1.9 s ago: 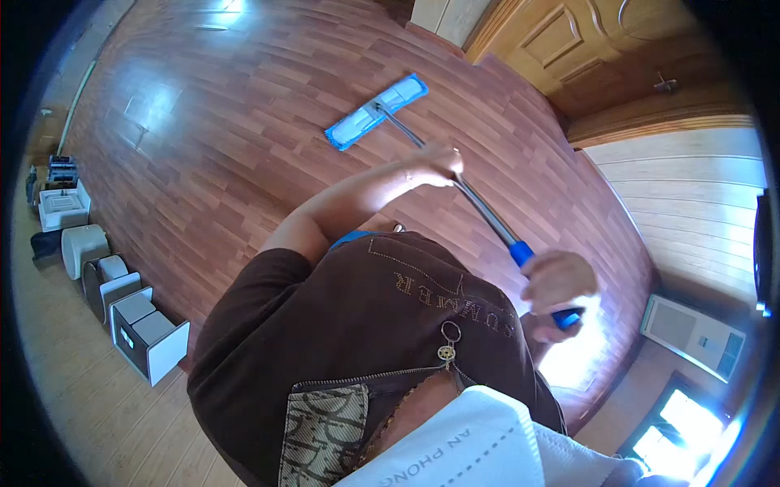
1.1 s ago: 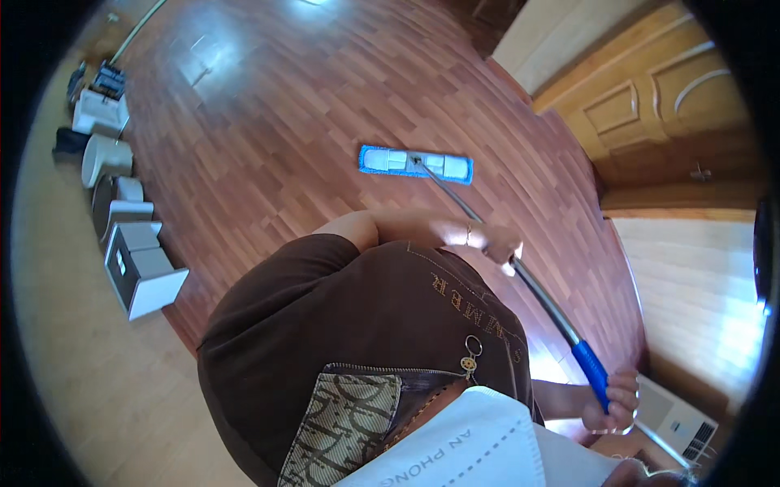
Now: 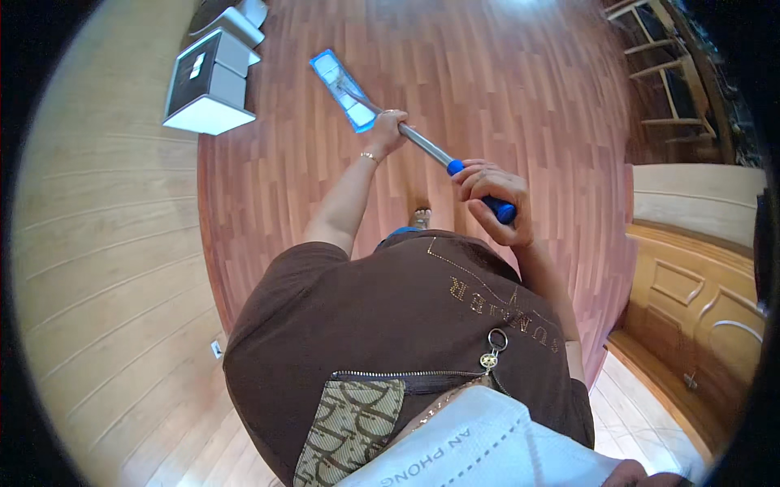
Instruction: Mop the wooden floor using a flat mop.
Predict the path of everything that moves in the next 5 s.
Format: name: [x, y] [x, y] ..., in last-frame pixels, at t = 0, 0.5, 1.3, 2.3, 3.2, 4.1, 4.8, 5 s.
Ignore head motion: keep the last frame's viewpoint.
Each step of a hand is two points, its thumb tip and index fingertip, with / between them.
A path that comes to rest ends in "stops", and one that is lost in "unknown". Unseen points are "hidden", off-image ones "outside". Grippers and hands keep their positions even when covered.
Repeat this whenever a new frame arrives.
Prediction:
blue flat mop with metal handle: [409, 133] [350, 192] [419, 244] [424, 368] [328, 184] [284, 261] [271, 269] [277, 276]
left hand: [415, 128]/[402, 127] [353, 181]/[343, 187] [432, 221]/[422, 217] [433, 346]/[437, 342] [349, 157]/[344, 155] [309, 235]/[301, 237] [296, 236]/[290, 242] [310, 240]/[302, 243]
right hand: [473, 206]/[474, 206] [422, 236]/[422, 233] [413, 383]/[415, 380] outside/[367, 482] [329, 276]/[328, 276] [310, 344]/[313, 339] [285, 344]/[287, 341] [283, 371]/[284, 368]

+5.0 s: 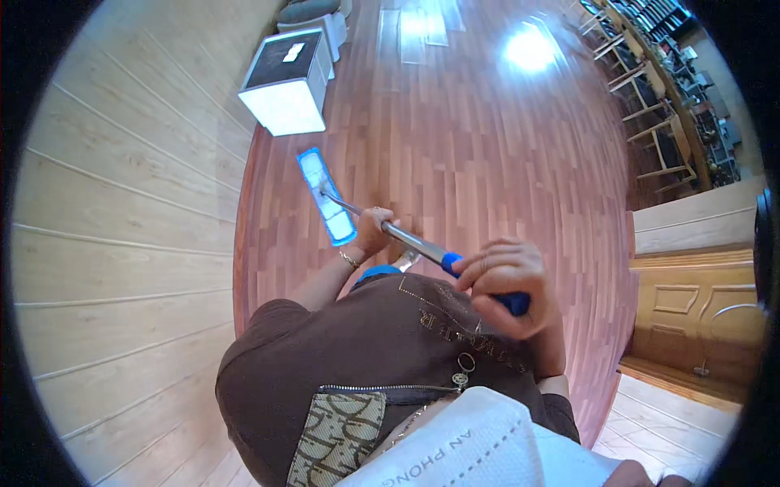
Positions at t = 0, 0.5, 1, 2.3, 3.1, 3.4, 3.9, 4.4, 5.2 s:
blue flat mop with metal handle: [395, 231] [438, 231] [453, 180] [485, 240] [453, 370] [385, 368] [366, 369] [429, 396] [492, 252]
left hand: [399, 223]/[387, 227] [445, 232]/[433, 229] [379, 242]/[402, 213] [361, 224]/[410, 207] [502, 293]/[515, 304] [431, 338]/[445, 347] [411, 346]/[414, 360] [442, 362]/[453, 371] [413, 252]/[430, 237]
right hand: [471, 305]/[477, 297] [417, 357]/[432, 336] [393, 248]/[399, 228] [456, 226]/[460, 231] [442, 352]/[435, 356] [380, 352]/[370, 362] [365, 363]/[354, 362] [427, 384]/[421, 390] [477, 240]/[481, 252]

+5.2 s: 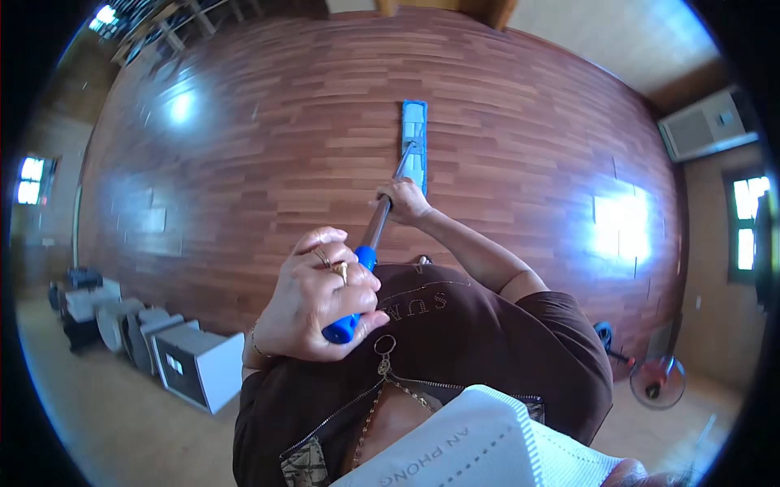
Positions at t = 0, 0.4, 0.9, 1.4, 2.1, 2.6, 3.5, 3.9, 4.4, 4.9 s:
blue flat mop with metal handle: [383, 209] [324, 269] [335, 286] [377, 210] [469, 186] [461, 215] [315, 204] [272, 270] [270, 240] [309, 147]
left hand: [375, 320]/[362, 312] [398, 364]/[376, 365] [436, 343]/[411, 344] [442, 299]/[419, 291] [448, 224]/[445, 217] [407, 230]/[408, 220] [303, 280]/[290, 277] [316, 334]/[276, 314] [313, 285]/[270, 280] [316, 192]/[299, 178]
right hand: [373, 207]/[384, 201] [318, 272]/[322, 260] [331, 282]/[333, 275] [366, 209]/[368, 204] [467, 178]/[469, 174] [467, 218]/[472, 214] [334, 201]/[331, 195] [299, 270]/[295, 267] [294, 248]/[292, 246] [317, 161]/[316, 155]

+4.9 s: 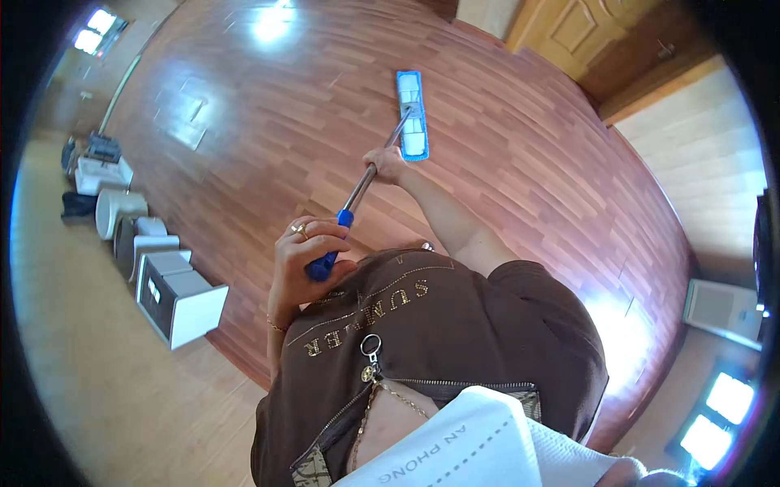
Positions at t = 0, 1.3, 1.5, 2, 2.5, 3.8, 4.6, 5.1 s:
blue flat mop with metal handle: [368, 177] [515, 230] [502, 224] [504, 181] [505, 118] [472, 79] [480, 113] [422, 63]
left hand: [355, 266]/[344, 246] [480, 171]/[490, 164] [493, 142]/[496, 138] [485, 86]/[492, 78] [459, 99]/[458, 82] [458, 113]/[460, 79] [481, 134]/[478, 127] [434, 64]/outside
right hand: [370, 176]/[372, 170] [502, 241]/[510, 242] [488, 239]/[493, 242] [486, 205]/[496, 200] [494, 137]/[506, 123] [504, 104]/[507, 82] [619, 150]/[627, 151] [493, 78]/[498, 81]

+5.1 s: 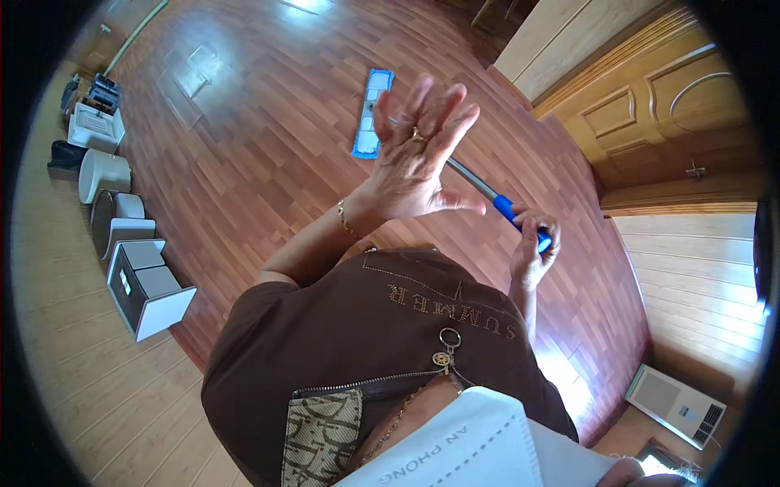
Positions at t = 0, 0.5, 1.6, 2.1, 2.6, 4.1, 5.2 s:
blue flat mop with metal handle: [463, 172] [476, 191] [472, 264] [435, 207] [366, 186] [400, 299] [359, 441]
left hand: [484, 210]/[474, 106] [293, 207]/[502, 113] [458, 272]/[464, 257] [429, 206]/[422, 201] [371, 182]/[363, 179] [415, 280]/[408, 269] [364, 422]/[377, 412]
right hand: [529, 221]/[532, 226] [520, 232]/[522, 236] [564, 411]/[559, 382] [528, 304]/[523, 285] [450, 241]/[451, 209] [372, 443]/[408, 426] outside

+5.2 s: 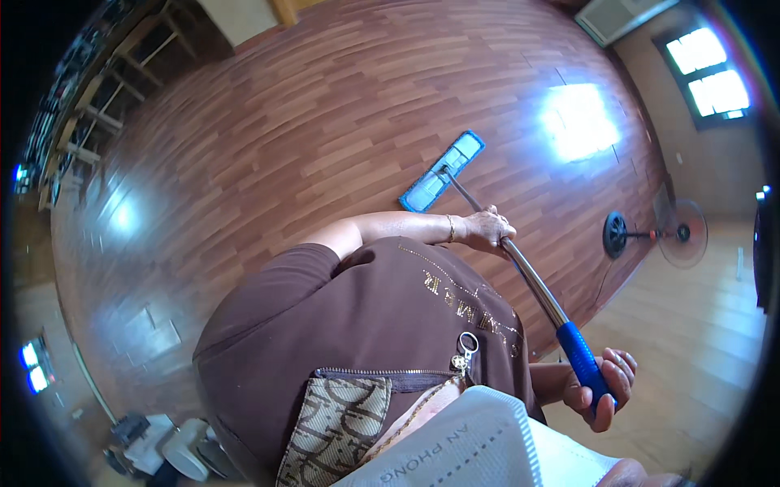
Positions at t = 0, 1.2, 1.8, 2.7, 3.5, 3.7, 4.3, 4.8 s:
blue flat mop with metal handle: [512, 251] [296, 216] [281, 316] [316, 335] [372, 243] [388, 251] [273, 274] [242, 340]
left hand: [506, 260]/[500, 243] [302, 197]/[291, 207] [279, 296]/[282, 310] [313, 316]/[319, 325] [374, 225]/[364, 232] [397, 235]/[386, 233] [285, 252]/[282, 256] [249, 325]/[248, 330]
right hand: [582, 408]/[609, 398] [370, 248]/[373, 231] [334, 308]/[316, 303] [346, 296]/[328, 296] [514, 312]/[515, 295] [542, 349]/[543, 328] [336, 309]/[330, 295] [273, 355]/[259, 359]

